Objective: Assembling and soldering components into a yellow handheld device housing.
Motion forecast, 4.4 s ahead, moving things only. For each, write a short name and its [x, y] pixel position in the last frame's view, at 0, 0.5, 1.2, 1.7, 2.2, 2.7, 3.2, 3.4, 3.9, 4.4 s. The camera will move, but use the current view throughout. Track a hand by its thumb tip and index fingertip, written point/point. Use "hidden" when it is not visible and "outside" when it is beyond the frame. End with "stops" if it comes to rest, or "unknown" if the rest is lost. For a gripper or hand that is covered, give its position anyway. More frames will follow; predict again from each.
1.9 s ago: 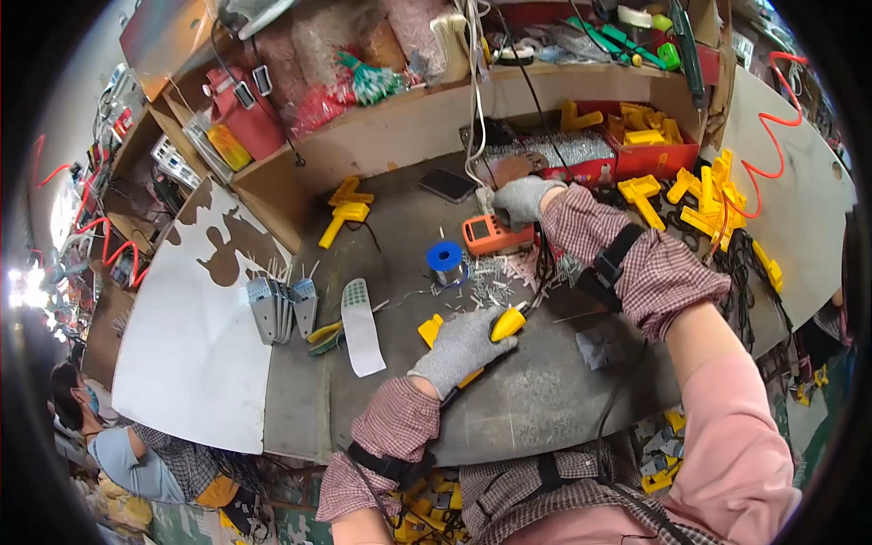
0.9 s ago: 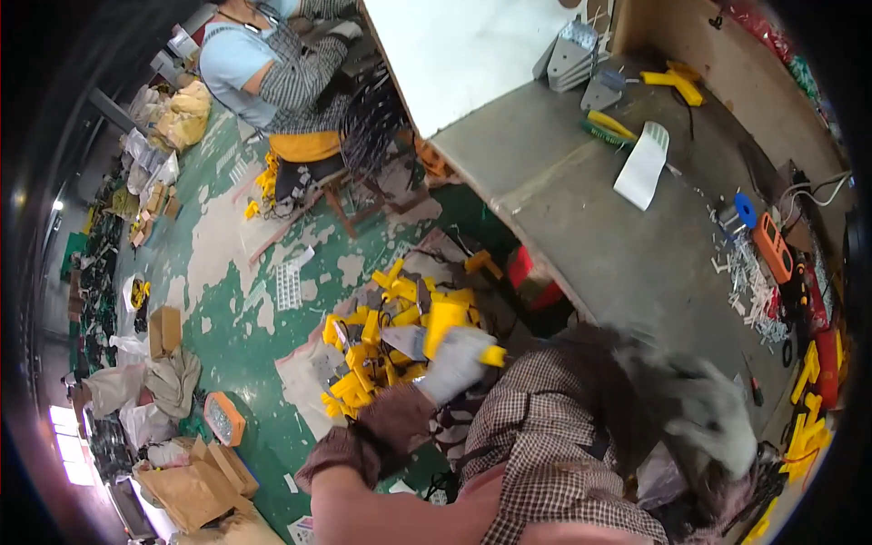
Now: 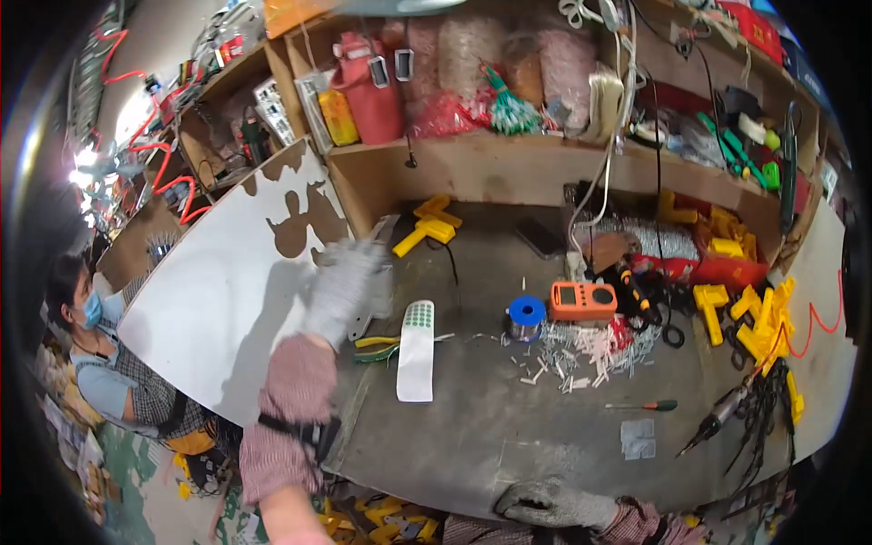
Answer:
perforated metal heating plate: hidden [576, 470] [603, 452] [588, 447] [661, 429] [661, 429] [573, 466] stops
black plastic ring: hidden [662, 333] [490, 467] [520, 469] hidden hidden hidden hidden hidden hidden
yellow T-shaped housing half: hidden hidden hidden hidden hidden [640, 414] [525, 475] [534, 475] [521, 481] [528, 491]
left hand: [359, 277]/[368, 256] [555, 489]/[565, 438] [506, 487]/[508, 431] [531, 487]/[537, 433] [532, 507]/[546, 458] [557, 480]/[569, 424] [534, 470]/[531, 436] [529, 523]/[555, 460] [514, 527]/[555, 461] [524, 533]/[565, 477]
right hand: [508, 516]/[499, 509] [656, 348]/[649, 336] [536, 466]/[531, 443] [579, 470]/[578, 436] [712, 250]/[706, 240] [678, 409]/[679, 384] [601, 472]/[594, 438] [618, 367]/[623, 362] [621, 389]/[622, 383] [567, 466]/[569, 457]

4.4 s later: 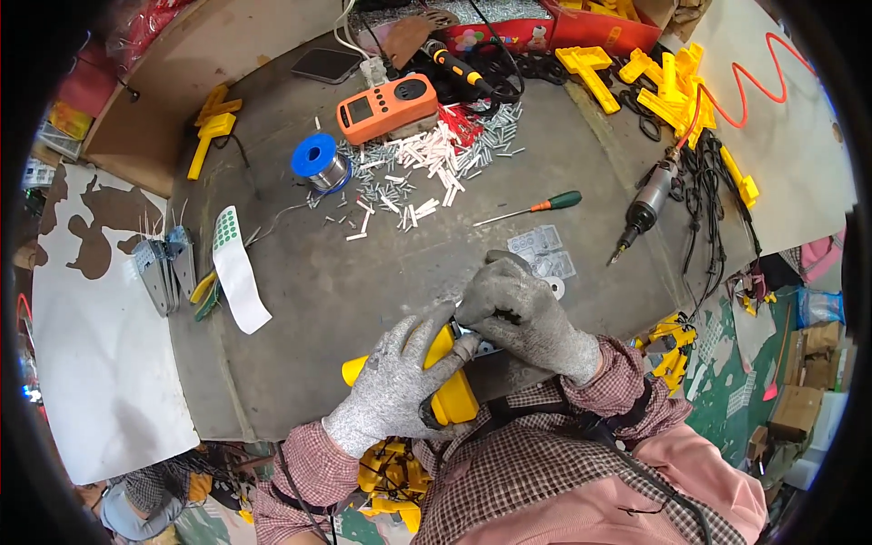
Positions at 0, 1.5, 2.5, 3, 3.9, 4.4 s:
perforated metal heating plate: [484, 342] [492, 298] [511, 294] [501, 301] stops
yellow T-shaped housing half: [440, 369] [456, 374] [464, 364] [461, 367] [463, 367] [471, 369]
silver pneumatic screwdriver: [650, 199] [650, 199] [645, 197] [563, 247] [582, 266] [578, 269]
left hand: [463, 419]/[477, 339] [479, 417]/[466, 319] [488, 409]/[487, 332] [486, 410]/[487, 333] [484, 408]/[468, 322] [498, 408]/[477, 324]
right hand: [471, 326]/[467, 316] [492, 359]/[485, 350] [654, 201]/[646, 171] [592, 207]/[583, 190] [607, 229]/[594, 207] [612, 227]/[588, 202]

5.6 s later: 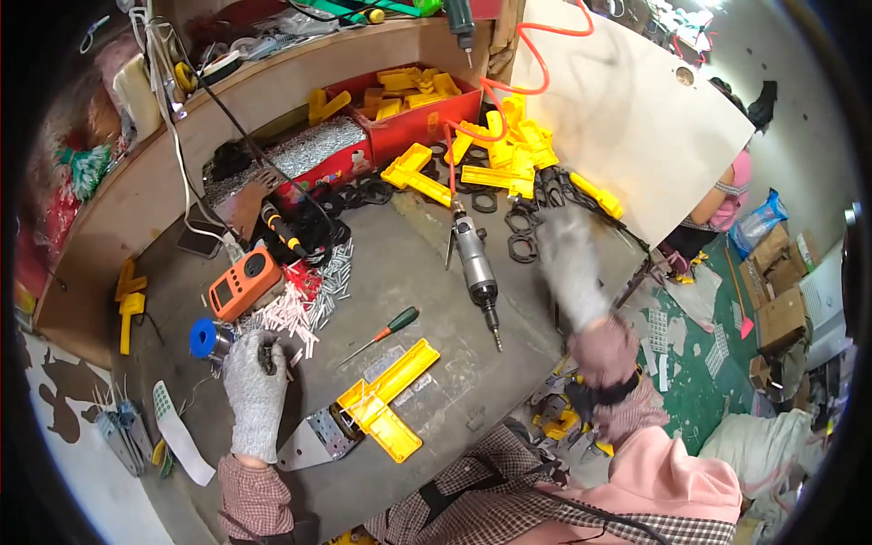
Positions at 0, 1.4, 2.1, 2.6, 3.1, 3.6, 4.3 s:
small white insulating sleeve: hidden hidden [305, 391] [310, 405] [313, 409] [322, 400] hidden
left hand: [270, 350]/[265, 342] [303, 459]/[301, 448] [288, 396]/[290, 375] [311, 412]/[306, 397] [316, 413]/[310, 398] [265, 402]/[260, 393] [326, 417]/[318, 396]
right hand: [542, 239]/[550, 226] [460, 396]/[434, 395] [324, 387]/[316, 381] [335, 406]/[335, 391] [341, 409]/[334, 391] [339, 381]/[329, 364] [344, 403]/[337, 388]

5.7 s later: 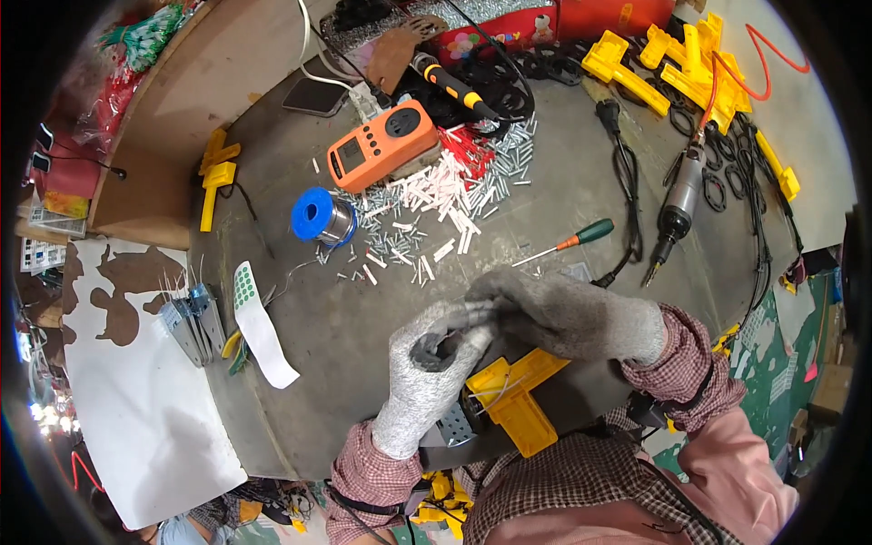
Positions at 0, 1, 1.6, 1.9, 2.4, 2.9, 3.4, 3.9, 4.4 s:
small white insulating sleeve: hidden [502, 344] [505, 335] [506, 335] [494, 312] hidden hidden hidden hidden
small white insulating sleeve: [456, 331] [461, 310] [456, 310] [450, 317] [472, 315] hidden hidden hidden hidden
left hand: [489, 329]/[486, 316] [455, 321]/[446, 305] [457, 322]/[453, 305] [462, 320]/[458, 303] [466, 329]/[456, 329] [357, 365]/[360, 383] [452, 132]/[460, 111] [449, 130]/[463, 106] [470, 234]/[495, 204]
right hand: [511, 322]/[481, 286] [509, 326]/[505, 308] [508, 315]/[508, 299] [507, 314]/[504, 299] [495, 334]/[461, 294] [535, 287]/[525, 275] [489, 330]/[492, 316] [488, 279]/[484, 298] [521, 237]/[509, 247]

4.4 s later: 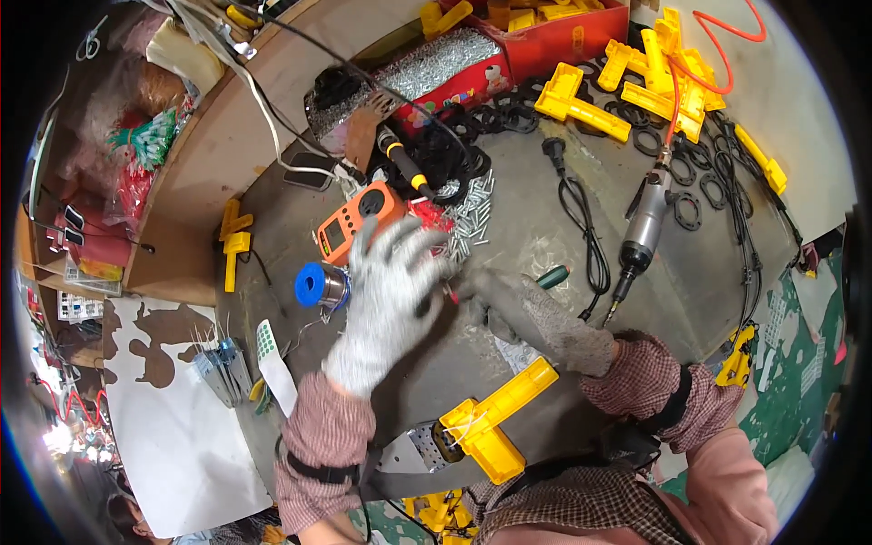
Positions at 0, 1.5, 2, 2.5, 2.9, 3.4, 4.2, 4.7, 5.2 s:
perforated metal heating plate: [413, 451] [387, 444] [369, 434] stops
black power cord with plug: [583, 229] [541, 259] [549, 255] [542, 257] [539, 261] [528, 271] [528, 273] [535, 266] [538, 267]
left hand: [432, 291]/[446, 264] [472, 440]/[467, 427] [455, 409]/[451, 389] [462, 402]/[448, 376] [455, 402]/[448, 380] [459, 402]/[448, 389] [453, 421]/[445, 402] [451, 407]/[450, 398] [463, 411]/[442, 380]
right hand: [470, 292]/[468, 298] [484, 410]/[474, 388] [473, 380]/[478, 372] [467, 383]/[473, 375] [463, 371]/[461, 365] [465, 386]/[466, 381] [473, 403]/[466, 385] [472, 402]/[465, 382] [489, 409]/[470, 391]

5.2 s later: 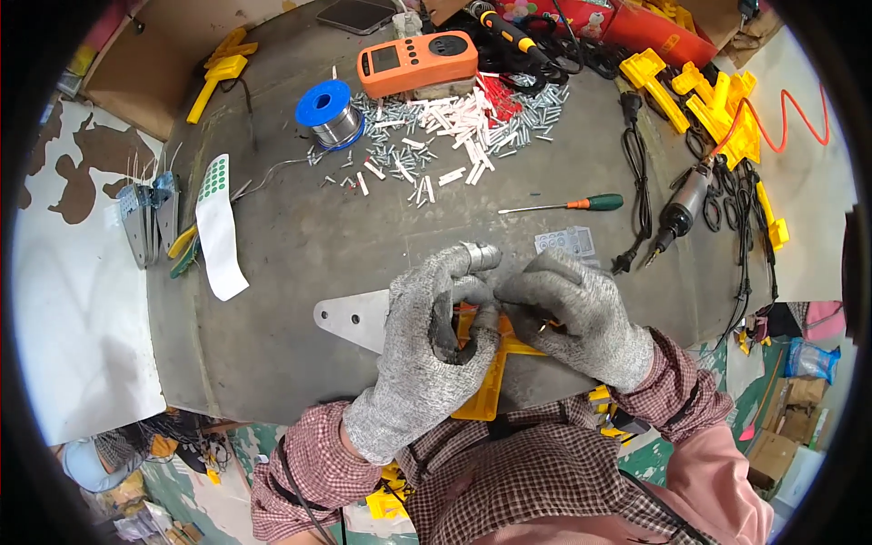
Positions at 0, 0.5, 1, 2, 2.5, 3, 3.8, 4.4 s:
black power cord with plug: [636, 177] [643, 174] [651, 171] [658, 169] [646, 169] [640, 171] stops
left hand: [489, 318]/[494, 263] [477, 314]/[484, 291] [474, 311]/[492, 290] [447, 355]/[472, 331] [467, 335]/[486, 310] [483, 337]/[491, 308] [484, 336]/[482, 307] [486, 340]/[492, 314]
right hand: [514, 325]/[506, 294] [515, 314]/[512, 291] [510, 312]/[506, 290] [497, 291]/[492, 282] [541, 334]/[523, 306] [513, 303]/[498, 287] [516, 324]/[498, 288] [516, 323]/[496, 283]

